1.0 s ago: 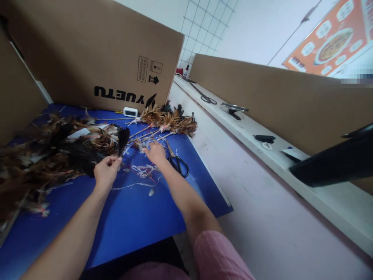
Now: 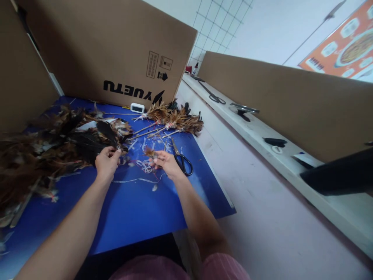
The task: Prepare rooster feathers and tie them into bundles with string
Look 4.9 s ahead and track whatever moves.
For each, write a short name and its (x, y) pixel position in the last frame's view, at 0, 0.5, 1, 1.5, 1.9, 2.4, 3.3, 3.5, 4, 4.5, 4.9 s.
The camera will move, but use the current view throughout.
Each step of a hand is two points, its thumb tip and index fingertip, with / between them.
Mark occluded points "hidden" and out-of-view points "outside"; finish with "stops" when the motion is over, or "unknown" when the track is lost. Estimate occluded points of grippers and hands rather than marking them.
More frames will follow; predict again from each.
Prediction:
black feather bunch: (122, 133) (114, 133) stops
small brown-grey feather: (150, 153) (142, 160) (141, 159) (148, 162) (149, 163) (149, 163) (151, 157) (151, 156) (152, 156) (152, 158) (152, 159)
right hand: (152, 159)/(153, 154) (146, 165)/(148, 157) (154, 155)/(155, 155) (149, 164)/(151, 161) (150, 166)/(150, 161) (153, 163)/(152, 159) (147, 162)/(151, 165) (148, 162)/(152, 164) (150, 160)/(152, 163) (149, 165)/(151, 165) (149, 165)/(152, 166)

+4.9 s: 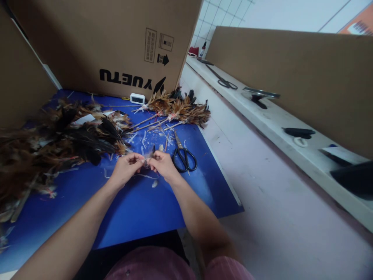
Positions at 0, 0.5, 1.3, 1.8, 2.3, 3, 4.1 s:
small brown-grey feather: (150, 154) (146, 153) (149, 153) (151, 155) (144, 149) (137, 145) (141, 151)
left hand: (146, 161)/(144, 161) (146, 163)/(145, 164) (147, 164)/(146, 166) (147, 163)/(145, 164) (142, 155)/(140, 159) (135, 152)/(136, 156) (137, 155)/(138, 157)
right hand: (147, 160)/(150, 162) (147, 161)/(149, 160) (148, 159)/(151, 161) (149, 161)/(149, 160) (163, 145)/(161, 142) (158, 132)/(156, 132) (164, 146)/(162, 148)

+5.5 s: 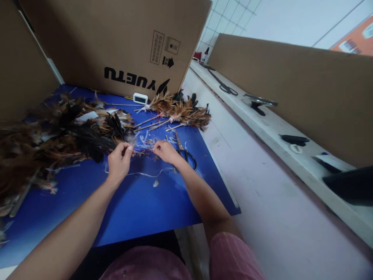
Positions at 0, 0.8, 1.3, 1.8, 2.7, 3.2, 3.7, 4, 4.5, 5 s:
black feather bunch: (115, 124) (115, 124) (115, 124) (115, 124) (115, 124) (115, 124) (109, 117) (114, 108) (133, 123) (133, 123)
small brown-grey feather: (132, 141) (131, 141) (133, 141) (148, 150) (134, 142) (148, 150) (154, 157) stops
left hand: (132, 147)/(132, 149) (132, 147)/(132, 149) (134, 148)/(134, 150) (147, 157)/(146, 158) (133, 147)/(132, 148) (142, 159)/(144, 160) (144, 164)/(148, 164) stops
right hand: (155, 149)/(154, 152) (158, 157)/(156, 155) (160, 148)/(160, 148) (150, 153)/(151, 152) (158, 161)/(158, 164) (134, 152)/(133, 143) (115, 133)/(107, 132) (114, 122)/(110, 117) (120, 146)/(121, 140) (124, 134)/(121, 131)

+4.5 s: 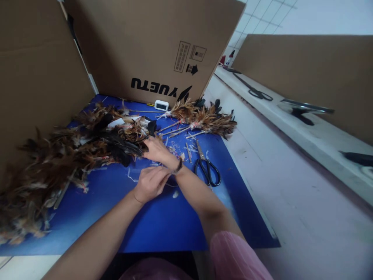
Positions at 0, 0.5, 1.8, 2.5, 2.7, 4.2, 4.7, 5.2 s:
small brown-grey feather: (177, 166) (177, 166) (161, 148) (162, 150) (161, 149) (165, 148) (164, 150) (176, 163)
fluffy tan feather tuft: hidden (140, 137) (171, 149) (171, 161) (171, 161) (171, 168) (175, 169) (176, 173)
left hand: (168, 174)/(171, 174) (167, 174)/(172, 173) (162, 159)/(161, 160) (162, 158)/(160, 159) (161, 158)/(160, 159) (164, 160)/(162, 158) (164, 161)/(162, 161) (172, 171)/(170, 171)
right hand: (143, 152)/(143, 145) (146, 140)/(144, 137) (172, 154)/(169, 144) (172, 159)/(172, 153) (177, 162)/(174, 155) (172, 168)/(171, 162) (176, 168)/(174, 163) (175, 170)/(175, 166)

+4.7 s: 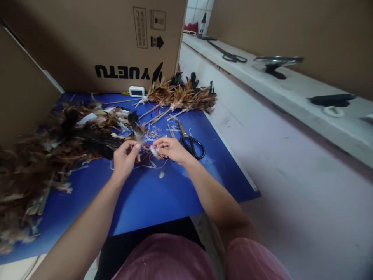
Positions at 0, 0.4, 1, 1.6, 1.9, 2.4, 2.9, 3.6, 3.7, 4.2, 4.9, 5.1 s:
small brown-grey feather: (139, 136) (154, 146) (143, 141) (142, 138) (144, 138) (146, 140) (145, 141) (144, 141) (145, 141) (146, 142) (148, 143) (149, 141)
fluffy tan feather tuft: (155, 152) (156, 155) (152, 148) (151, 146) (151, 145) (150, 148) (151, 148) (147, 148) (147, 147) (147, 149) (150, 148) (151, 147)
left hand: (141, 146)/(140, 147) (152, 155)/(151, 155) (145, 147)/(143, 149) (145, 146)/(142, 149) (147, 147)/(144, 149) (148, 148)/(146, 150) (147, 149)/(146, 153) (148, 148)/(147, 152) (148, 148)/(147, 152) (149, 149)/(148, 154) stops
right hand: (156, 151)/(153, 146) (155, 153)/(154, 149) (152, 152)/(152, 145) (153, 144)/(154, 148) (154, 145)/(153, 148) (152, 146)/(151, 150) (153, 143)/(153, 147) (148, 148)/(148, 150) stops

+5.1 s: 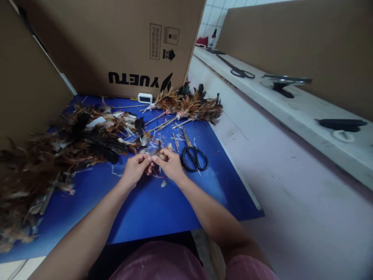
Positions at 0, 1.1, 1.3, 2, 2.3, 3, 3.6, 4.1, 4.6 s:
small brown-grey feather: (154, 149) (145, 143) (147, 144) (147, 147) (147, 147) (140, 144) (141, 145) (131, 140) (118, 138)
fluffy tan feather tuft: (156, 155) (162, 152) (160, 152) (156, 152) (158, 152) (167, 150) (164, 151) (165, 151) (143, 152)
left hand: (155, 157)/(153, 164) (147, 152)/(145, 156) (148, 153)/(146, 156) (148, 154)/(146, 156) (148, 153)/(145, 156) (135, 148)/(134, 149) (134, 149)/(135, 149) (125, 144)/(126, 146) (113, 142)/(113, 144)
right hand: (153, 157)/(158, 161) (169, 148)/(170, 140) (165, 150)/(165, 142) (161, 155)/(158, 145) (165, 151)/(161, 146) (175, 149)/(171, 149) (169, 151)/(168, 152) (170, 148)/(167, 147) (146, 155)/(146, 153)

